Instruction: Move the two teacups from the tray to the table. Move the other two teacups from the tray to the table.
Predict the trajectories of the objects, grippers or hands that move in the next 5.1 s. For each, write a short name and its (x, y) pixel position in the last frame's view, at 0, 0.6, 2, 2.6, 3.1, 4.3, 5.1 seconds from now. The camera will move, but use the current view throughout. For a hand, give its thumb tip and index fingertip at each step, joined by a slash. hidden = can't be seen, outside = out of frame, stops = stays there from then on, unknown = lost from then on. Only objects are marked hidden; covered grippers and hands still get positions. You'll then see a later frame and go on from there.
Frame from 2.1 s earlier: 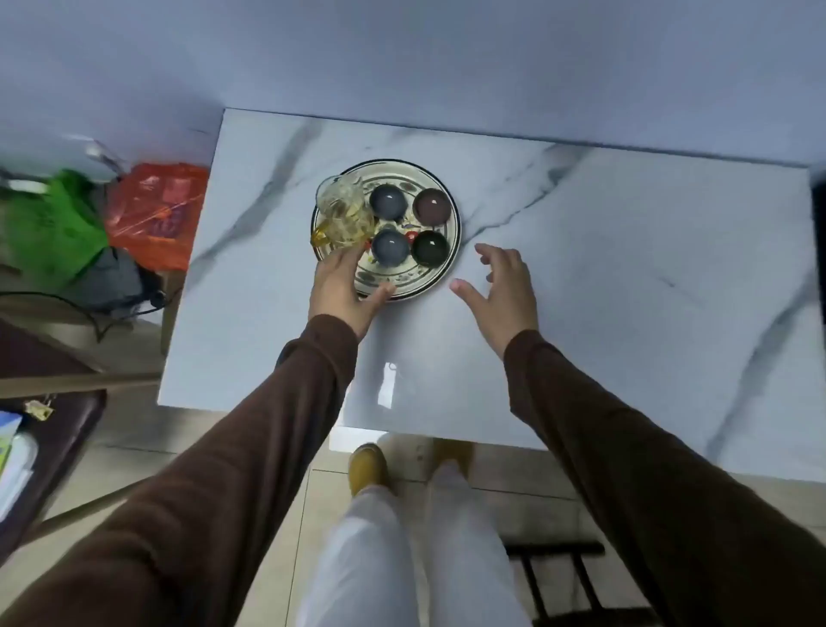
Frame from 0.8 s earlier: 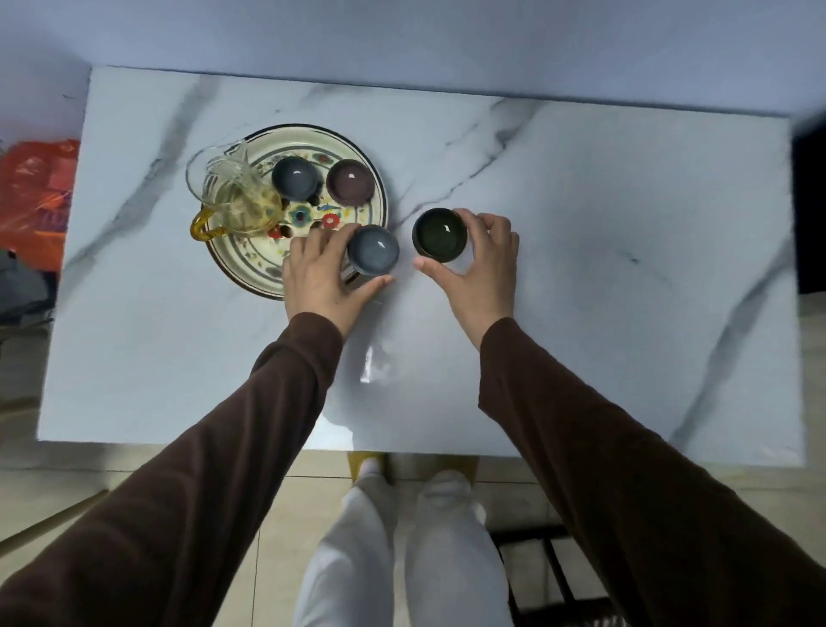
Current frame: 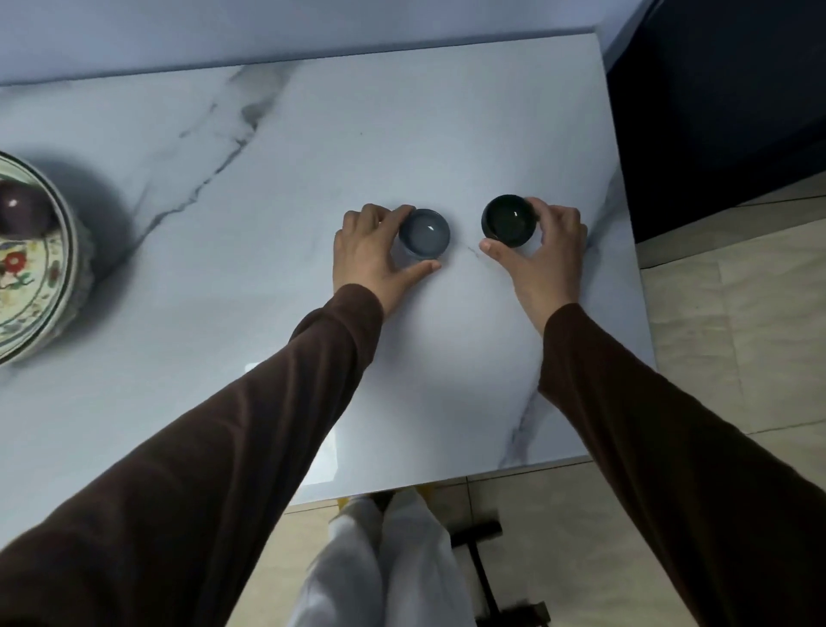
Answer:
dark gray teacup: outside outside outside outside (16, 286) (405, 304) (453, 299)
reddish-brown teacup: (22, 209) (22, 209) (22, 209) (13, 209) (107, 273) (506, 276) (522, 274)
left hand: (438, 260)/(411, 214) (446, 255)/(421, 204) outside outside (38, 311)/outside (425, 333)/(397, 285) (471, 324)/(441, 279)
right hand: (482, 242)/(519, 206) (485, 236)/(525, 200) (8, 253)/(44, 191) outside/(20, 178) (65, 306)/(125, 254) (476, 301)/(521, 256) (507, 299)/(535, 254)

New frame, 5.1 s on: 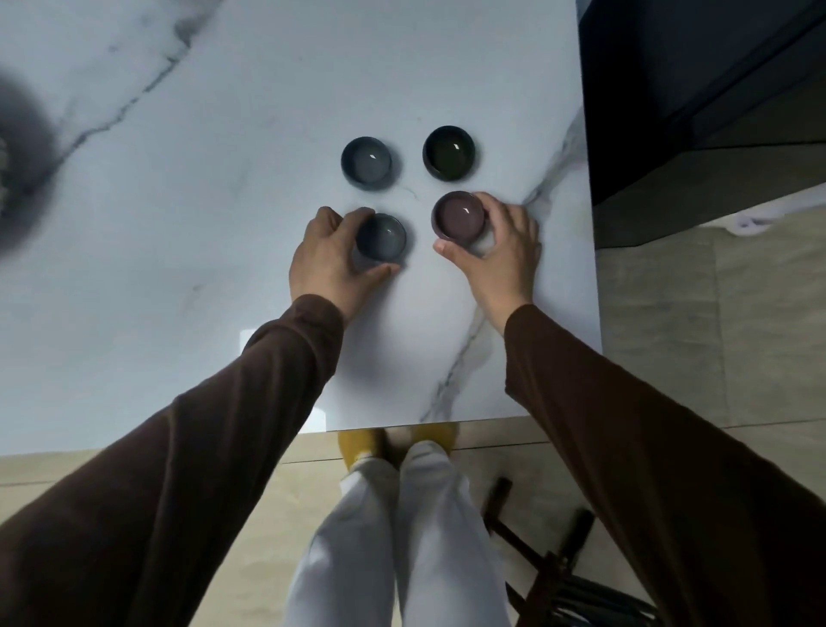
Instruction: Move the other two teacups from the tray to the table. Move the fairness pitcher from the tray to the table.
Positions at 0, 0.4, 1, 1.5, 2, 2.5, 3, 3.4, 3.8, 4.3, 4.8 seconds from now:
glass pitcher with amber handle: outside outside outside outside outside outside outside outside outside outside (229, 268)
left hand: (396, 265)/(369, 216) (393, 265)/(364, 210) (159, 309)/(128, 255) outside outside outside outside outside outside outside (138, 297)/(145, 245)
right hand: (438, 241)/(475, 197) (430, 240)/(471, 195) (259, 266)/(271, 209) outside outside outside outside outside outside outside (219, 309)/(203, 361)

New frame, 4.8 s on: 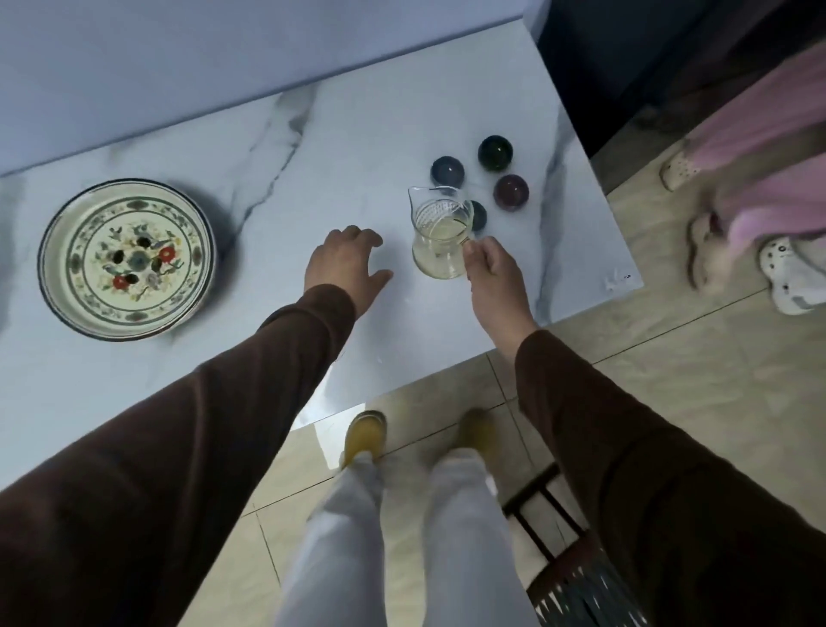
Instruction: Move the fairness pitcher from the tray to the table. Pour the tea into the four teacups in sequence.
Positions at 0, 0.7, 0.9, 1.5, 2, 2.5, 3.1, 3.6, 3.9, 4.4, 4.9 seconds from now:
glass pitcher with amber handle: (441, 234) (493, 175) (498, 165) (496, 154) (491, 156) (491, 155) (488, 152) (489, 150) stops
left hand: (388, 269)/(376, 242) (451, 206)/(433, 185) (451, 199)/(433, 182) (452, 195)/(431, 181) (443, 197)/(423, 183) (445, 196)/(425, 181) (446, 194)/(424, 177) (455, 185)/(430, 169) stops
right hand: (468, 243)/(472, 269) (524, 162)/(535, 185) (522, 147)/(545, 166) (508, 125)/(540, 133) (495, 126)/(525, 133) (490, 128)/(515, 131) (485, 130)/(512, 126) (483, 129)/(509, 124) (479, 130)/(511, 125) (474, 129)/(499, 124) (499, 116)/(527, 121)

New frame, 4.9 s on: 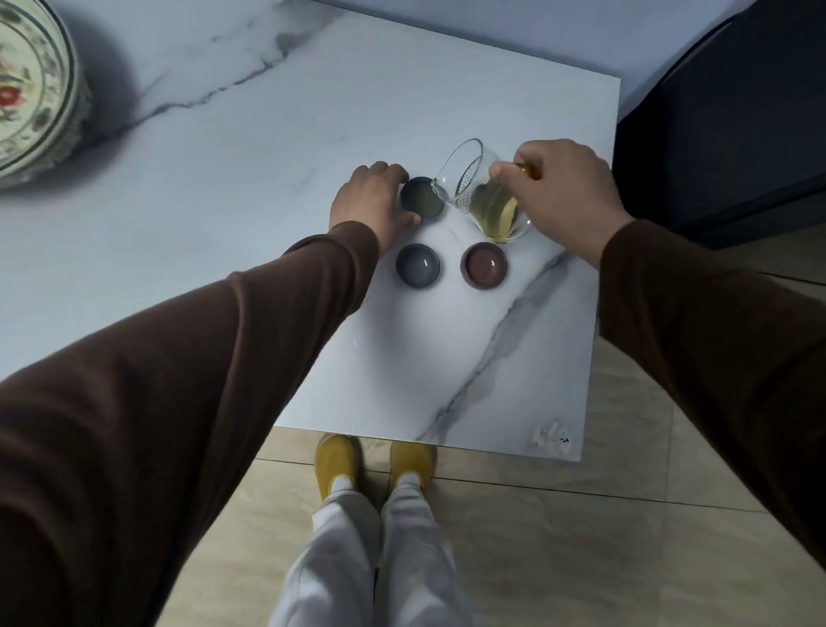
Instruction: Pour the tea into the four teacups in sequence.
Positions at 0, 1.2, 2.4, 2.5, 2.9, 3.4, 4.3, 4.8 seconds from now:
glass pitcher with amber handle: (483, 193) (573, 237) (559, 226) (560, 224) (563, 221) (559, 218) (572, 226) (514, 283)
left hand: (416, 214)/(402, 178) (482, 232)/(486, 176) (486, 223)/(493, 184) (487, 223)/(494, 182) (487, 223)/(495, 183) (487, 225)/(493, 185) (487, 227)/(495, 172) (417, 287)/(410, 236)
right hand: (497, 160)/(532, 189) (579, 202)/(601, 220) (554, 198)/(585, 213) (555, 196)/(587, 212) (556, 191)/(585, 204) (555, 189)/(588, 203) (587, 193)/(612, 213) (537, 263)/(551, 274)

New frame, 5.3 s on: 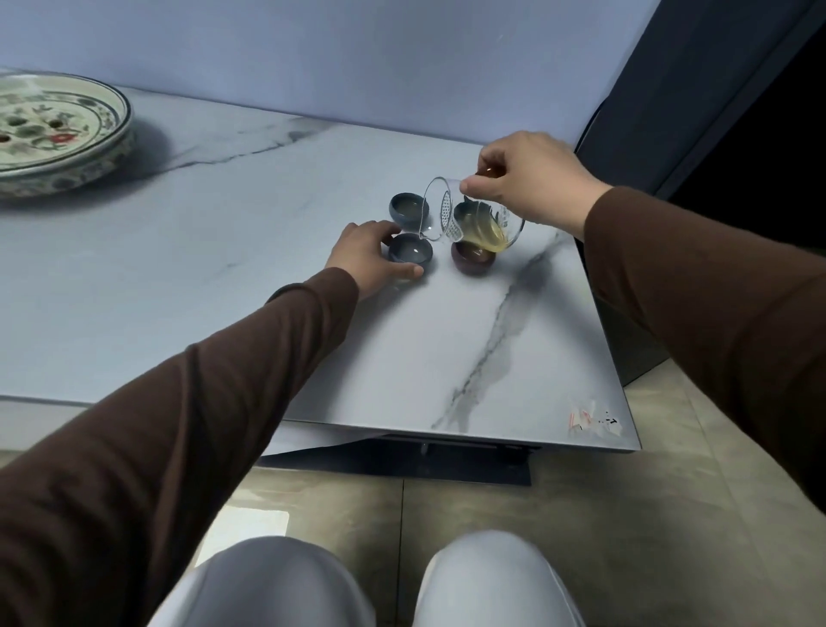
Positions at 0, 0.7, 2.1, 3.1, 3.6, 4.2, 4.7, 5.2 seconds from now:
glass pitcher with amber handle: (472, 215) (454, 209) (472, 214) (557, 223) (537, 220) (528, 210) (521, 206) (515, 204)
left hand: (421, 270)/(401, 232) (420, 266)/(408, 234) (419, 268)/(406, 234) (488, 269)/(469, 240) stops
right hand: (462, 181)/(496, 189) (439, 184)/(468, 179) (464, 182)/(499, 192) (556, 188)/(578, 201) (533, 192)/(550, 194) (531, 189)/(552, 185) (522, 183)/(545, 178) (518, 182)/(536, 177)

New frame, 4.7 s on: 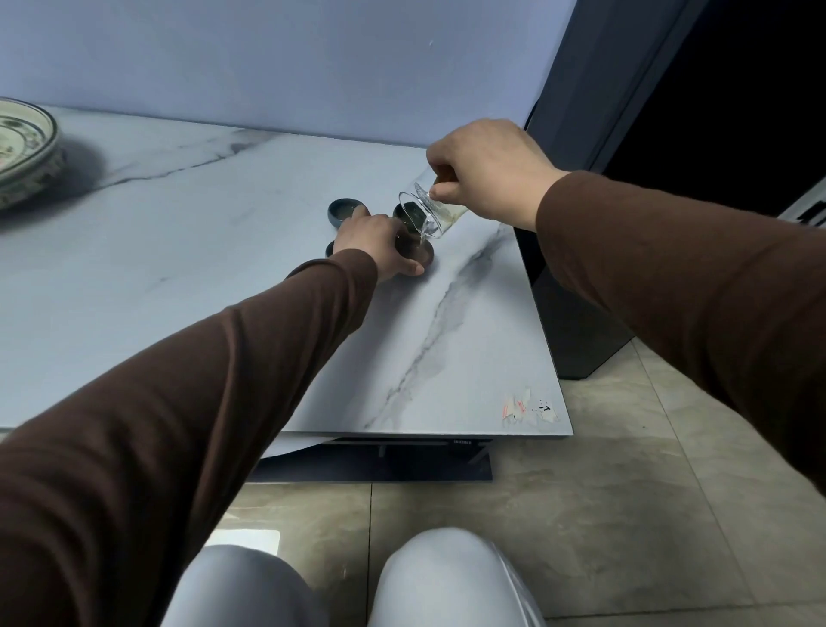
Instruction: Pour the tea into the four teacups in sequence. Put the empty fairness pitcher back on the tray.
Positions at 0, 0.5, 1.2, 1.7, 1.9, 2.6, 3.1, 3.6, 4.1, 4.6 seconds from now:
glass pitcher with amber handle: (436, 204) (430, 203) (449, 207) (476, 224) (460, 215) (273, 189) (84, 82) outside outside outside
left hand: (423, 268)/(405, 241) (422, 267)/(405, 241) (422, 268)/(403, 243) (420, 264)/(400, 229) (391, 258)/(380, 225) (233, 251)/(222, 229) (53, 182)/(48, 167) outside outside outside
right hand: (435, 182)/(453, 176) (431, 181)/(445, 175) (451, 188)/(469, 186) (491, 195)/(509, 210) (482, 178)/(499, 206) (308, 164)/(306, 191) (143, 72)/(143, 99) outside outside outside

